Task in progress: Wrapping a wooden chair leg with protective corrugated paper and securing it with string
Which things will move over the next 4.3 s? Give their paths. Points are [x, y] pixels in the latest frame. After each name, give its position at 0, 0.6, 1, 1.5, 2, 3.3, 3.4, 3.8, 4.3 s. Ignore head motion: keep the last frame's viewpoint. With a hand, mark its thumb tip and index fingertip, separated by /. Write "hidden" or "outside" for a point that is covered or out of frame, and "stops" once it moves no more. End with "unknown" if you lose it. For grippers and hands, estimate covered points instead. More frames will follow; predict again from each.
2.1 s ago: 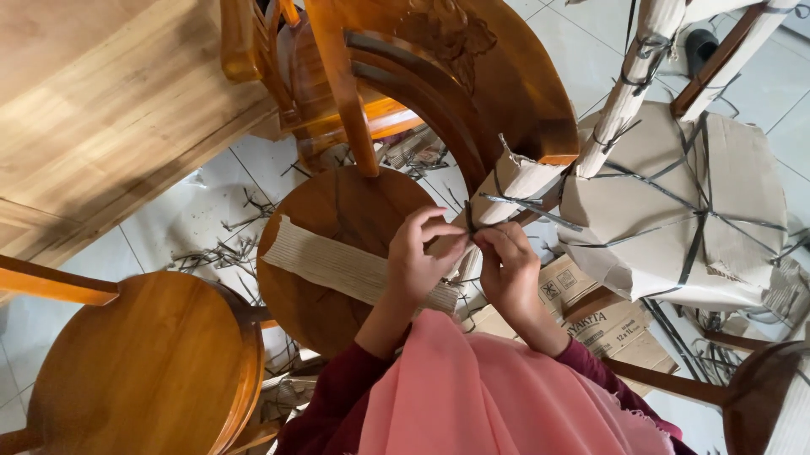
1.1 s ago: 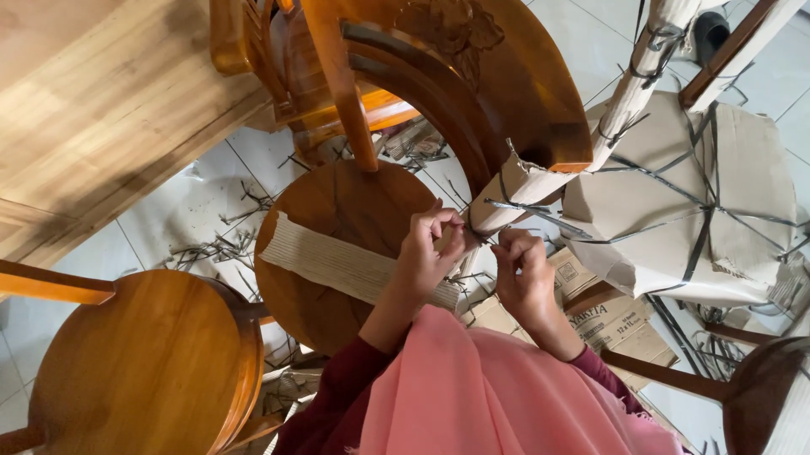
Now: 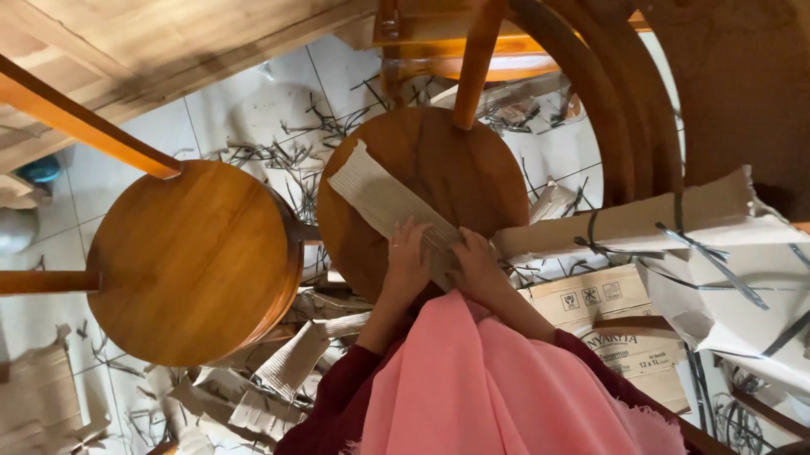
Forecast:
black string: [420, 158] [420, 158] [420, 158] [410, 165] [397, 173] [415, 193] [422, 207] [501, 251] [559, 289]
left hand: [426, 251]/[430, 225] [429, 271]/[431, 217] [431, 284]/[431, 217] [428, 265]/[432, 219] [431, 265]/[434, 237] [401, 209]/[407, 201] [407, 220]/[415, 210] [464, 245]/[471, 244] [528, 257]/[534, 258]
right hand: [452, 274]/[452, 248] [449, 229]/[462, 220] [460, 198]/[461, 198] [421, 187]/[429, 185] [398, 179]/[412, 184] [428, 215]/[444, 190] [437, 221]/[460, 191] [485, 259]/[498, 246] [552, 303]/[542, 281]

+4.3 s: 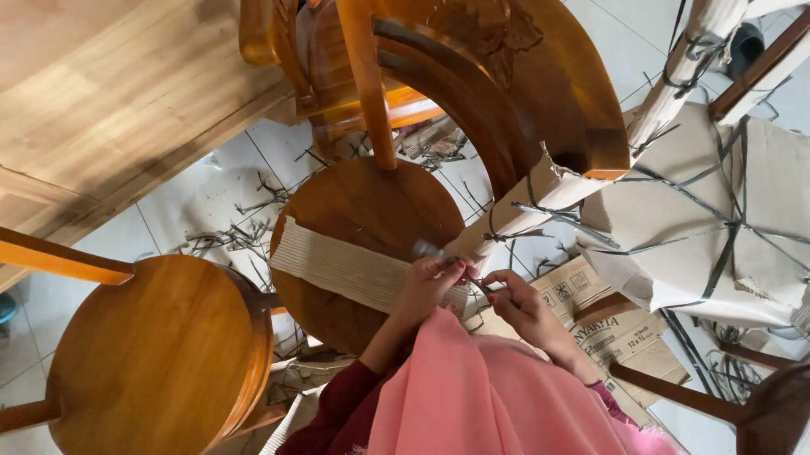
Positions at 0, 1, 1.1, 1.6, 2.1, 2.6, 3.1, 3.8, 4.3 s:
black string: [471, 278] [488, 243] [476, 244] [465, 273] [471, 273] [467, 271] [467, 272] [460, 275] [465, 265]
left hand: [463, 264]/[471, 264] [462, 232]/[466, 204] [459, 221]/[473, 216] [438, 254]/[450, 251] [472, 273]/[473, 273] [469, 273]/[467, 280] [464, 267]/[462, 262] [451, 277]/[453, 286] [442, 255]/[451, 258]
right hand: [496, 299]/[482, 282] [517, 242]/[520, 254] [513, 243]/[517, 257] [485, 274]/[482, 272] [475, 289]/[469, 288] [470, 283]/[470, 280] [479, 278]/[468, 279] [471, 279]/[468, 280] [486, 265]/[483, 271]

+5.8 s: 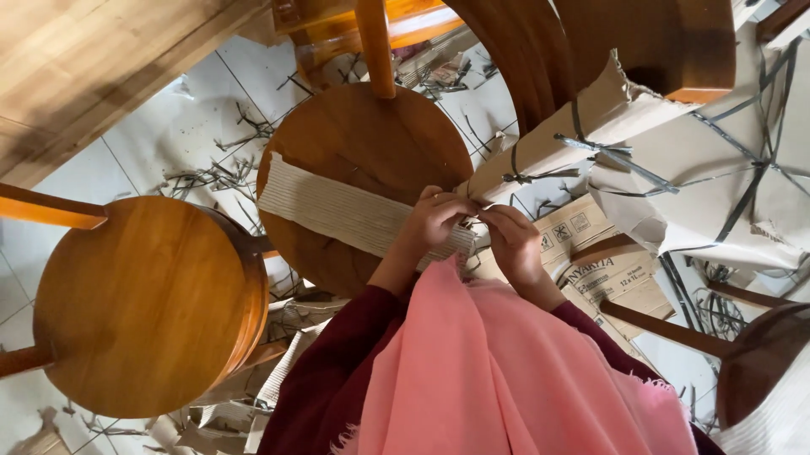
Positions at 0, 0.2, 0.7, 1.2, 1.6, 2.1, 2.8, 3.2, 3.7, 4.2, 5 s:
corrugated paper strip: [363, 216] [363, 216] [363, 216] [363, 216] [363, 216] [363, 216] [363, 216] [355, 214] [320, 212] [327, 209] [327, 209]
black string: [476, 207] [480, 210] [473, 210] [466, 199] [462, 204] [468, 205] [473, 194] [444, 191] stops
black string: hidden hidden hidden hidden hidden hidden hidden hidden hidden [404, 189] [425, 177]
left hand: [469, 210]/[475, 214] [471, 208]/[475, 204] [464, 202]/[470, 200] [463, 213]/[456, 176] [461, 213]/[435, 175] [464, 213]/[445, 187] [457, 196]/[440, 188] [400, 230]/[394, 208] [375, 227]/[369, 214] [357, 181]/[357, 164] [386, 171]/[379, 170]
right hand: [484, 212]/[478, 212] [484, 214]/[480, 214] [477, 211]/[470, 212] [478, 208]/[472, 210] [473, 208]/[471, 209] [471, 211]/[468, 211] [483, 212]/[487, 212] [428, 229]/[426, 227] [399, 198]/[402, 198] [416, 200]/[418, 200] [414, 204]/[419, 185]

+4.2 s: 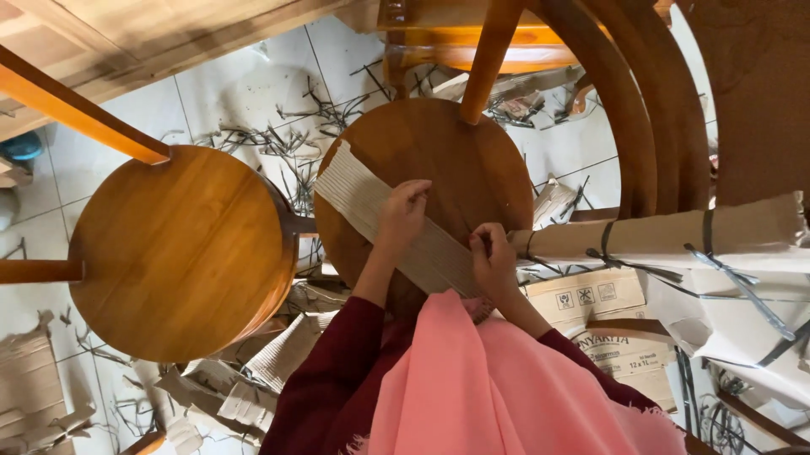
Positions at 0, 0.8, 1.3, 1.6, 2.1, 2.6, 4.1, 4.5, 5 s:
wooden chair with carved back: [492, 171] [492, 171] [492, 171] [491, 168] [488, 166] [506, 148] [524, 144] [535, 147] [531, 154]
black string: [453, 212] [478, 208] [460, 236] [477, 249] stops
left hand: [423, 198]/[428, 183] [456, 199]/[448, 195] [445, 222]/[442, 213] [410, 242]/[405, 228] [348, 217]/[331, 221] [393, 240]/[373, 247] [416, 191]/[375, 167] [423, 147]/[396, 133] [415, 176]/[389, 162]
right hand: [475, 234]/[477, 235] [472, 238]/[483, 222] [480, 251]/[480, 246] [511, 273]/[517, 278] [516, 255]/[546, 248] [566, 216]/[585, 231] [475, 241]/[495, 222] [480, 236]/[493, 221] [495, 255]/[503, 240]

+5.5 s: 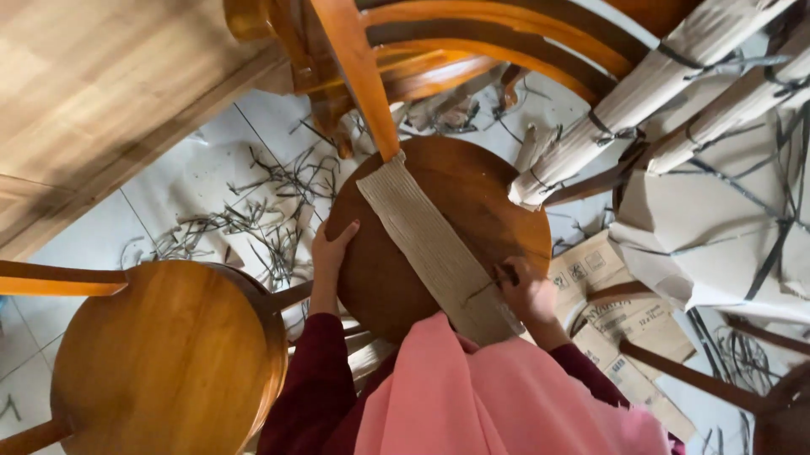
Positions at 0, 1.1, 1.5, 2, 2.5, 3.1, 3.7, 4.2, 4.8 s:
wooden chair with carved back: [462, 177] [467, 169] [466, 161] [467, 163] [454, 172] [462, 165] [463, 164] [461, 169] [463, 174]
corrugated paper strip: [437, 253] [437, 253] [437, 253] [467, 244] [458, 252] [459, 248] [462, 245] [471, 253] [475, 257]
black string: [483, 289] [496, 269] [502, 260] [428, 276] [477, 269] [523, 252] stops
left hand: [363, 222]/[337, 218] [401, 243]/[390, 255] [400, 226]/[372, 225] [400, 228]/[383, 231] [392, 235]/[374, 242] [493, 254]/[484, 220] [496, 241]/[509, 223] [498, 244]/[513, 223] [510, 250]/[516, 227]
right hand: [497, 273]/[505, 263] [552, 212]/[579, 227] [463, 267]/[492, 236] [454, 290]/[463, 258] [504, 271]/[523, 258] [502, 271]/[494, 242] [551, 273]/[547, 264] [551, 264]/[557, 270] [553, 266]/[556, 278]

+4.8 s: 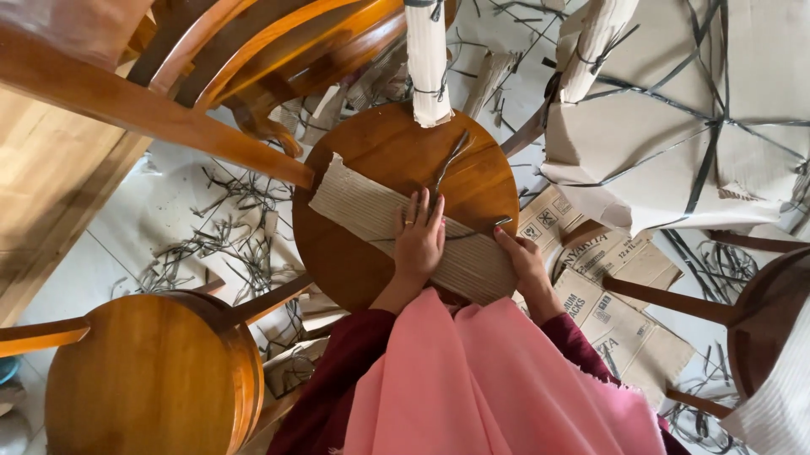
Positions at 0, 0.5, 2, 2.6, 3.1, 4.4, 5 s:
wooden chair with carved back: [380, 154] [364, 125] [390, 120] [380, 132] [384, 139] [360, 139] [383, 150]
corrugated paper strip: [413, 235] [403, 200] [425, 186] [405, 177] [407, 177] [395, 186] [395, 186]
left hand: [442, 221]/[442, 197] [439, 188]/[431, 162] [485, 271]/[483, 203] [336, 210]/[309, 187] [333, 203]/[331, 202] [423, 270]/[408, 231] [460, 272]/[479, 246]
right hand: [489, 228]/[503, 237] [478, 195]/[501, 197] [488, 188]/[514, 158] [376, 227]/[392, 185] [360, 286]/[357, 223] [486, 258]/[485, 242] [472, 253]/[474, 262]

